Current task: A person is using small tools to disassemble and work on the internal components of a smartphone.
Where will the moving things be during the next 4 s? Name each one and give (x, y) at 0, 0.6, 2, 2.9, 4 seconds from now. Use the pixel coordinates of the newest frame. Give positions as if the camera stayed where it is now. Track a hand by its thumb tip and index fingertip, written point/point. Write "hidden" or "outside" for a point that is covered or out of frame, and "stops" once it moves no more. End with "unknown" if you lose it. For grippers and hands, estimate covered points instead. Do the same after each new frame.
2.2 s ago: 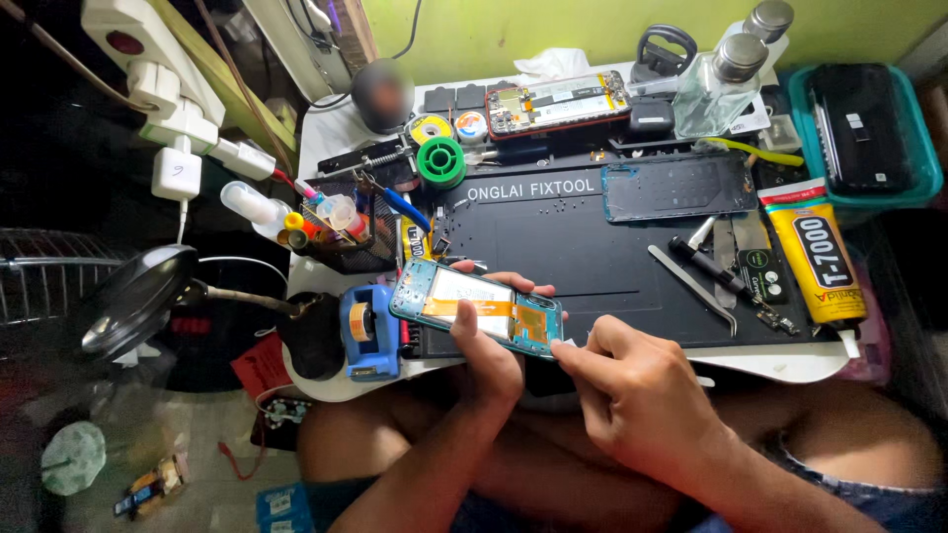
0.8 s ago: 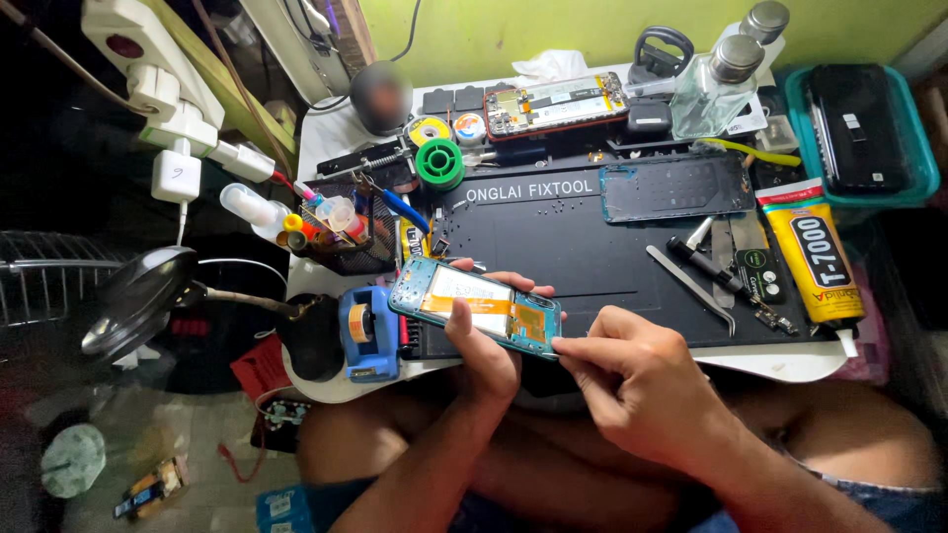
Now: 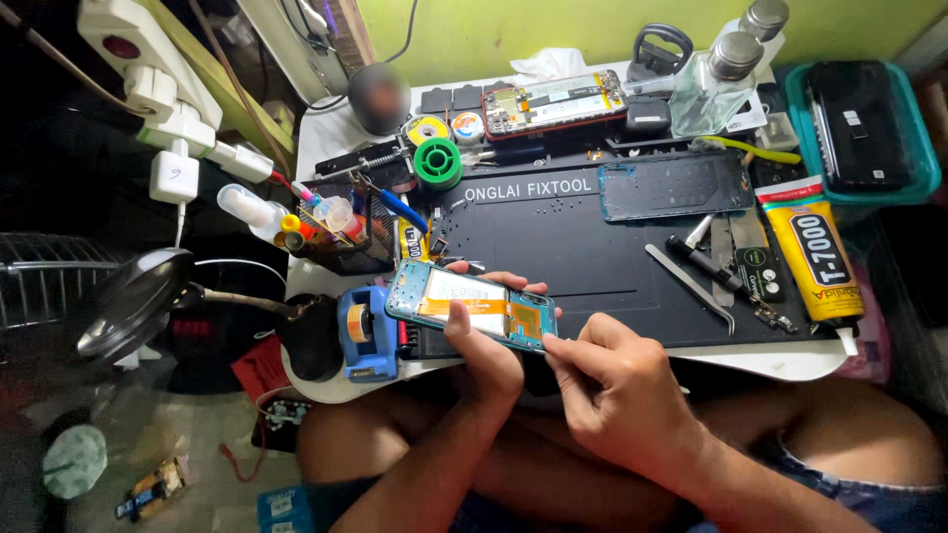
teal smartphone with back cover removed: (471, 306) (475, 310) (493, 314) (501, 315) (513, 315)
thin metal pry tool: (618, 364) hidden hidden hidden (638, 349)
left hand: (455, 305)/(468, 274) (460, 305)/(473, 276) (440, 308)/(502, 262) (436, 302)/(519, 249) (477, 280)/(545, 257)
right hand: (553, 357)/(538, 344) (566, 348)/(551, 345) (690, 269)/(677, 272) (680, 301)/(649, 258) (580, 369)/(564, 375)

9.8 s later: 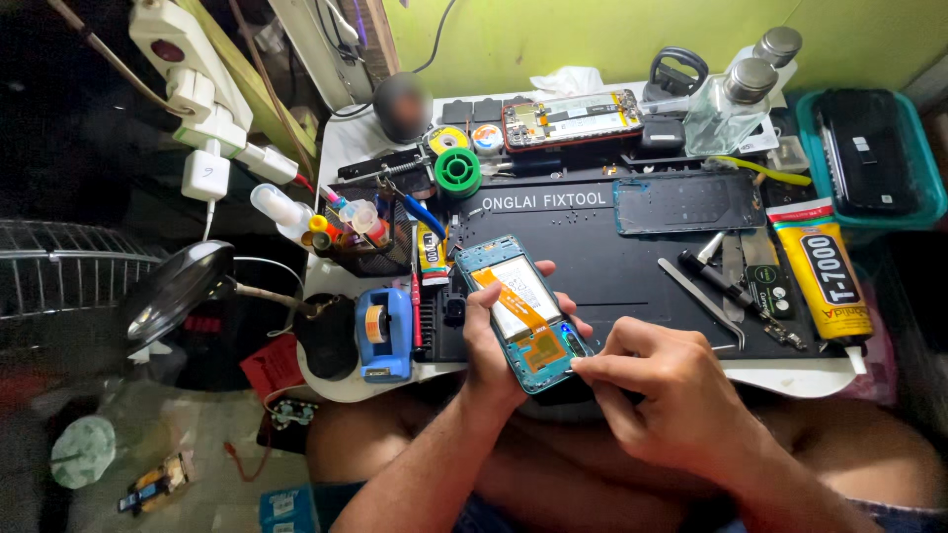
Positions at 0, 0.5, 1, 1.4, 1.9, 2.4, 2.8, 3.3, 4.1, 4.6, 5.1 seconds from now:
left hand: (498, 286)/(551, 269) (500, 289)/(552, 273) (496, 287)/(551, 271) (499, 285)/(549, 268) (511, 289)/(552, 275) (508, 287)/(549, 273) (499, 285)/(548, 271) (496, 284)/(551, 269) (477, 280)/(551, 263) stops
right hand: (589, 371)/(568, 375) (585, 374)/(564, 377) (582, 370)/(560, 374) (583, 374)/(568, 359) (587, 379)/(564, 356) (582, 394)/(552, 344) (653, 312)/(631, 299) (700, 288)/(709, 258) (575, 385)/(552, 387) (573, 385)/(545, 382) (572, 388)/(545, 382)

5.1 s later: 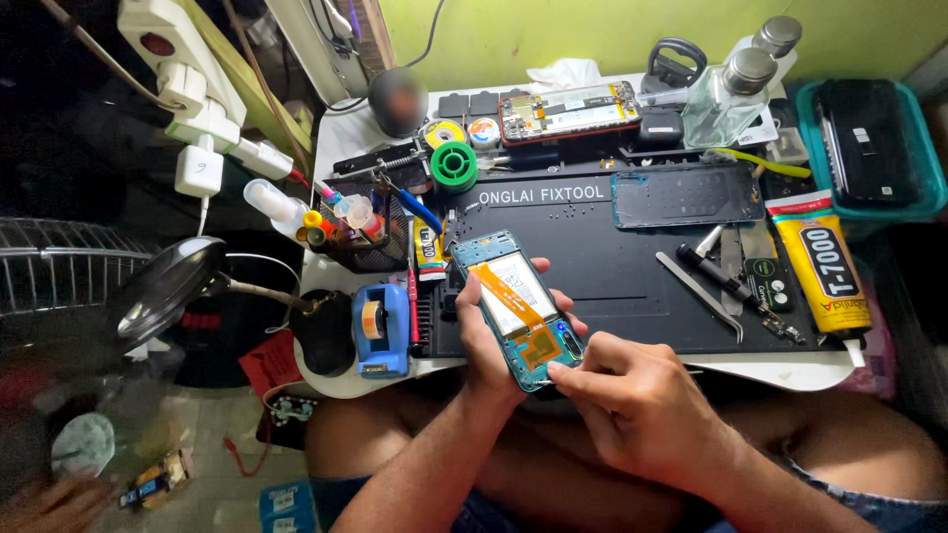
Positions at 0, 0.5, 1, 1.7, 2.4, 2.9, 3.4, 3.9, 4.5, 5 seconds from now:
teal smartphone with back cover removed: (518, 311) (518, 307) (516, 308) (518, 312) (520, 311) (519, 308) (522, 310) (514, 312) (489, 309) (493, 312)
thin metal pry tool: hidden hidden (601, 387) (622, 381) (619, 365) (617, 364) (615, 362) (608, 373) hidden hidden
left hand: (475, 278)/(544, 267) (476, 275)/(544, 265) (474, 278)/(543, 266) (475, 282)/(544, 266) (480, 278)/(546, 266) (479, 273)/(548, 266) (484, 275)/(552, 269) (478, 282)/(543, 267) (455, 304)/(502, 261) (456, 299)/(506, 265)
right hand: (572, 384)/(544, 378) (573, 381)/(543, 375) (576, 393)/(572, 386) (574, 379)/(560, 382) (568, 376)/(554, 379) (560, 372)/(547, 373) (558, 380)/(541, 382) (564, 382)/(543, 376) (562, 385)/(551, 365) (540, 384)/(549, 382)

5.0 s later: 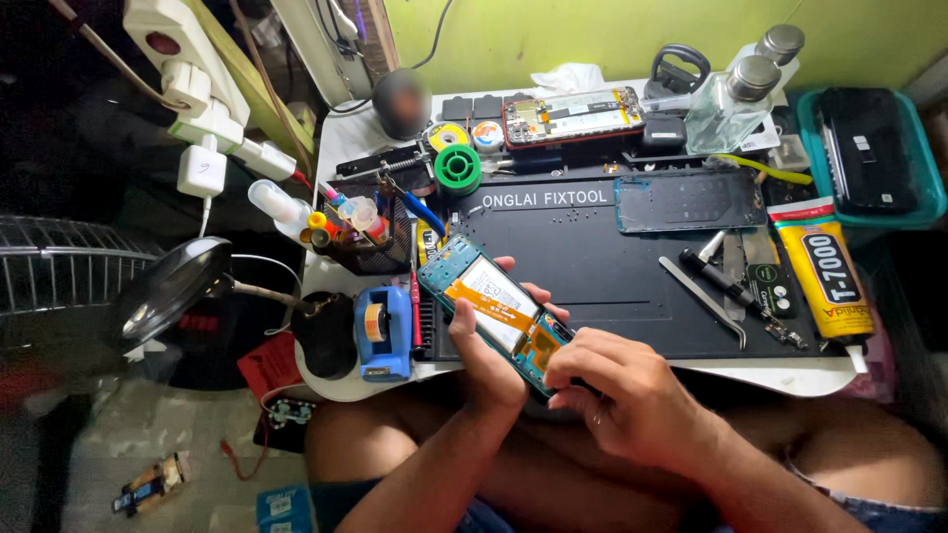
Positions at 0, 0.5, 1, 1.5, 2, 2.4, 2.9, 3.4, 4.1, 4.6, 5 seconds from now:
teal smartphone with back cover removed: (498, 315) (467, 313) (483, 303) (479, 301) (490, 298) (482, 323) (499, 317) (514, 307) (528, 308) (544, 316) (555, 325)
thin metal pry tool: hidden (591, 403) (617, 383) (615, 381) (624, 380) (626, 385) (628, 392) (649, 361) hidden hidden hidden
left hand: (461, 302)/(511, 268) (444, 329)/(465, 269) (459, 309)/(485, 259) (455, 308)/(478, 260) (464, 300)/(492, 258) (487, 333)/(461, 275) (508, 325)/(488, 274) (513, 296)/(517, 270) (509, 285)/(549, 256) (510, 280)/(578, 264) (532, 298)/(590, 268)
right hand: (546, 389)/(556, 386) (553, 377)/(555, 369) (553, 370)/(566, 366) (556, 364)/(569, 349) (562, 367)/(585, 355) (613, 346)/(585, 331) (591, 358)/(576, 343) (591, 379)/(563, 351) (693, 312)/(670, 307) (752, 279)/(730, 277) (704, 281)/(732, 274)

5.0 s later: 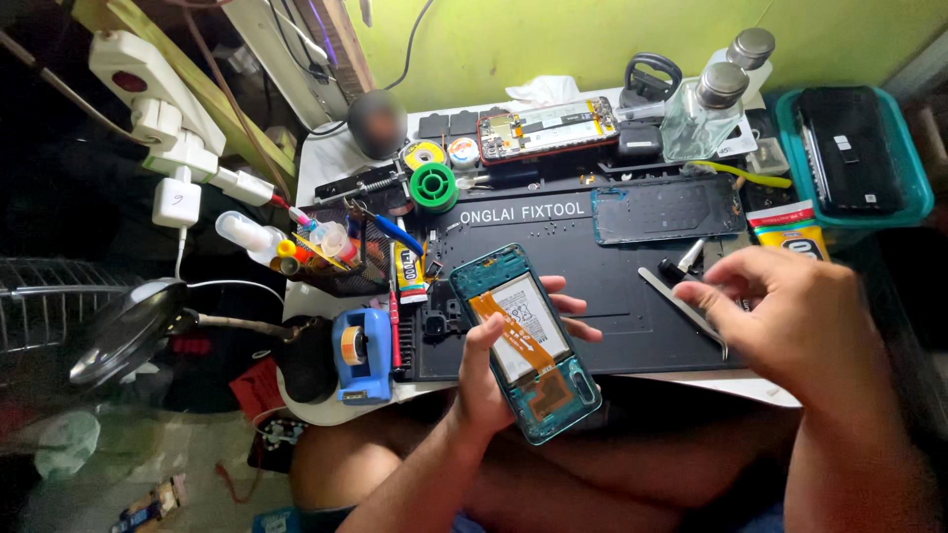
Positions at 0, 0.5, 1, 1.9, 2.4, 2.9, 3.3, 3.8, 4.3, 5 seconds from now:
teal smartphone with back cover removed: (526, 343) (526, 348) (531, 350) (547, 357) (566, 384) (582, 407) (547, 407) (541, 314) (482, 322) (497, 327)
thin metal pry tool: hidden hidden (626, 403) hidden hidden hidden hidden (657, 402) (629, 399) (585, 394)
left hand: (500, 318)/(561, 284) (507, 330)/(572, 286) (510, 319)/(577, 293) (533, 330)/(577, 285) (567, 369)/(580, 277) (590, 402)/(614, 310) (541, 329)/(605, 314) (412, 309)/(572, 301) (481, 330)/(522, 300) (471, 323)/(534, 308)
right hand: (678, 292)/(707, 284) (575, 366)/(574, 367) (598, 379)/(569, 355) (653, 327)/(635, 300) (708, 276)/(698, 259) (618, 319)/(626, 336) (616, 319)/(602, 330) (628, 307)/(605, 311) (552, 392)/(559, 399) (555, 405)/(534, 396)

